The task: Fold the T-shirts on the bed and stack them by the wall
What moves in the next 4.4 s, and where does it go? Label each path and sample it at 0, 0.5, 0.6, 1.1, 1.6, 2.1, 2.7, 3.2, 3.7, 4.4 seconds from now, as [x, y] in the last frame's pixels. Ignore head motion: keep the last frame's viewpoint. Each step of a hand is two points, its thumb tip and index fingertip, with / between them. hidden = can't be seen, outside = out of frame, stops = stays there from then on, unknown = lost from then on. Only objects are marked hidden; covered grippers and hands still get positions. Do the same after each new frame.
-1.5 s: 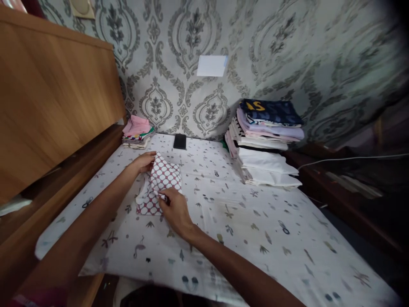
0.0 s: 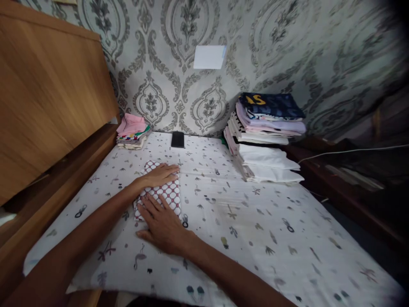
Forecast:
white T-shirt with red lattice pattern: [160, 191] [161, 191] [161, 189] [168, 196] [171, 207] [174, 203] [176, 203] [175, 206] [181, 207] [176, 205]
left hand: [177, 177]/[180, 174] [157, 218]/[160, 212] [154, 225]/[162, 218] [140, 198]/[149, 200] [143, 211]/[139, 214] [150, 220]/[143, 219] [150, 218]/[142, 221] [150, 220]/[144, 214] [202, 205]/[203, 196] [176, 205]/[176, 188]
right hand: [133, 235]/[136, 206] [171, 171]/[171, 165] [168, 171]/[169, 166] [194, 185]/[200, 186] [181, 199]/[174, 200] [156, 189]/[150, 184] [155, 183]/[153, 185] [164, 182]/[161, 178] [213, 220]/[218, 224] [188, 194]/[184, 185]

